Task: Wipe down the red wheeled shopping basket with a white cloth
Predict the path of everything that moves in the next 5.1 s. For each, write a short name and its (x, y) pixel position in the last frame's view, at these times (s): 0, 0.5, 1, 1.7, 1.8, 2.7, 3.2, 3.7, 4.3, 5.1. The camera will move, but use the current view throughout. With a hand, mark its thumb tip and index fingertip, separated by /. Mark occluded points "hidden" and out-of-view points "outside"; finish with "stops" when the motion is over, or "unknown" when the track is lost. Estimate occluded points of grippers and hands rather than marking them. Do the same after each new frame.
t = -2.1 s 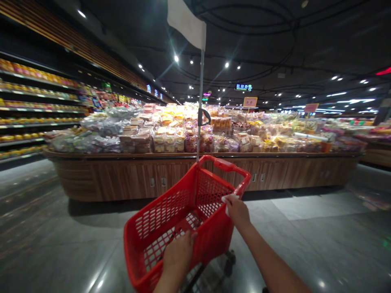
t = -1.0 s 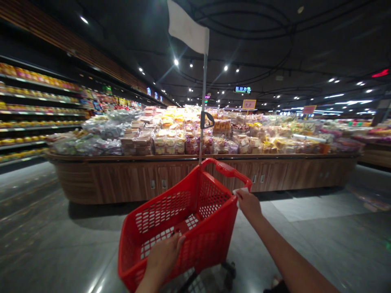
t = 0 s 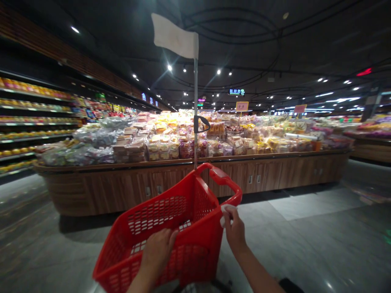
red wheeled shopping basket with flag: (168, 234) (168, 230) (165, 232) (161, 234) (161, 235) (159, 237) (159, 238) (158, 238) (157, 234) (166, 232)
small white cloth: (224, 214) (235, 204) (239, 200) (235, 189) (237, 191) (227, 198) (223, 203) (219, 210) (225, 205) (226, 204)
left hand: (176, 229)/(174, 239) (208, 214)/(203, 219) (206, 216)/(201, 222) (201, 221)/(195, 226) (201, 221)/(195, 227) (201, 224)/(194, 229) (200, 224)/(194, 229) (200, 225)/(194, 230) (193, 226)/(186, 231) (181, 232)/(177, 238)
right hand: (227, 212)/(225, 210) (237, 201)/(237, 200) (242, 194)/(242, 196) (233, 184)/(234, 188) (234, 186)/(234, 190) (223, 195)/(224, 195) (225, 207)/(223, 207) (214, 213)/(213, 216) (227, 205)/(226, 210) (229, 202)/(228, 206)

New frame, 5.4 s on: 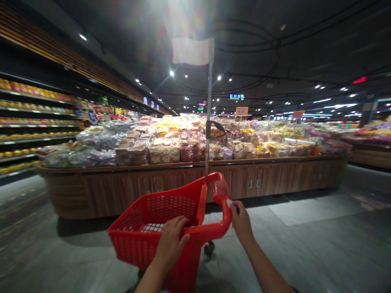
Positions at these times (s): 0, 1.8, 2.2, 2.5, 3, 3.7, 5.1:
red wheeled shopping basket with flag: (170, 230) (162, 232) (162, 231) (164, 230) (166, 227) (171, 223) (182, 215)
small white cloth: (230, 203) hidden (195, 224) (211, 202) (219, 202) (222, 198) (213, 217)
left hand: (191, 230)/(191, 223) (204, 239)/(195, 232) (203, 239)/(195, 231) (200, 237)/(192, 231) (221, 227)/(214, 222) (210, 235)/(200, 237) (201, 225)/(194, 227)

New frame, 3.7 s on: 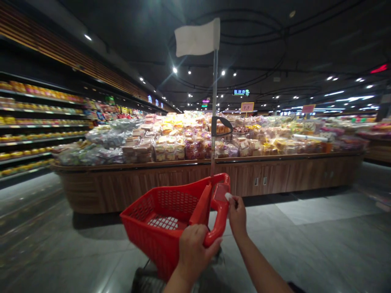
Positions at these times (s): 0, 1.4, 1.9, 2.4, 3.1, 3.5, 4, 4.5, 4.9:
red wheeled shopping basket with flag: (177, 224) (188, 216) (185, 216) (184, 217) (183, 217) (183, 216) (186, 213) (190, 212) (191, 211)
small white cloth: (229, 198) (220, 218) (223, 200) (213, 200) (201, 211) (195, 217) (217, 194) (222, 212) (230, 212)
left hand: (218, 237)/(207, 239) (208, 227)/(200, 228) (210, 232)/(202, 230) (210, 233)/(202, 230) (210, 233)/(201, 231) (208, 232)/(200, 222) (203, 231)/(195, 226) (205, 229)/(196, 226) (203, 229)/(193, 223)
right hand: (231, 200)/(229, 201) (226, 212)/(225, 212) (227, 198)/(224, 200) (218, 200)/(214, 204) (206, 203)/(201, 206) (196, 209)/(193, 209) (220, 192)/(219, 194) (224, 217)/(222, 220) (234, 210)/(234, 210)

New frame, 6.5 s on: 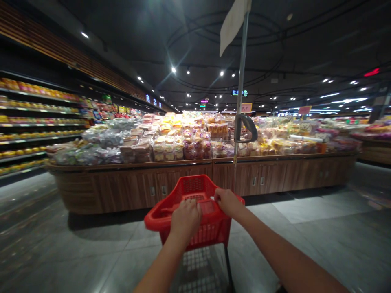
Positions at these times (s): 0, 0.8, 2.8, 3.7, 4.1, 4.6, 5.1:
small white cloth: (213, 199) (233, 211) (218, 203) (225, 200) (230, 203) (244, 210) (239, 205)
right hand: (219, 201)/(215, 203) (233, 218)/(229, 212) (215, 199)/(213, 204) (227, 200)/(226, 204) (230, 200)/(230, 205) (244, 206)/(244, 205) (241, 197)/(240, 198)

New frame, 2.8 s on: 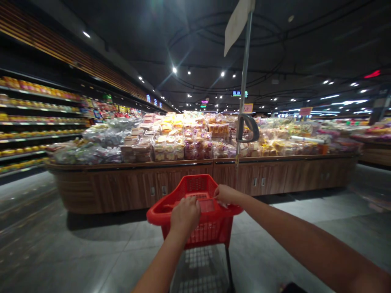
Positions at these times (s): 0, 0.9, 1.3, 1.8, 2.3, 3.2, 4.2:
small white cloth: (222, 204) (228, 201) (234, 204) (249, 211) (243, 206) (238, 221) (228, 220)
left hand: (197, 201)/(196, 204) (196, 202)/(195, 206) (196, 201)/(195, 205) (200, 203)/(198, 206) (199, 203)/(197, 207) (182, 205)/(185, 203) (204, 225)/(206, 234)
right hand: (218, 200)/(217, 204) (231, 201)/(230, 205) (234, 201)/(235, 206) (249, 207)/(248, 206) (245, 198)/(244, 199) (238, 210)/(235, 211) (230, 213)/(226, 211)

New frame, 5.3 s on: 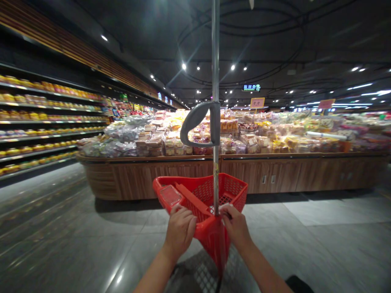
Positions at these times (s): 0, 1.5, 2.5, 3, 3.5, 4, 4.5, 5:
red wheeled shopping basket with flag: (206, 211) (224, 216) (222, 215) (220, 214) (222, 214) (221, 214) (222, 214) (224, 217)
small white cloth: (222, 216) (218, 216) (193, 194) (191, 191) (192, 196) (196, 177) (192, 181) (190, 195)
left hand: (194, 217)/(194, 229) (199, 211)/(193, 215) (190, 217)/(183, 216) (191, 217)/(184, 217) (193, 220)/(184, 217) (191, 226)/(181, 222) (191, 223)/(180, 222) (190, 220)/(180, 221)
right hand: (225, 212)/(219, 212) (220, 219)/(213, 217) (198, 195)/(193, 197) (191, 197)/(189, 198) (193, 198)/(190, 199) (198, 179)/(194, 181) (195, 185)/(191, 187) (194, 199)/(188, 201)

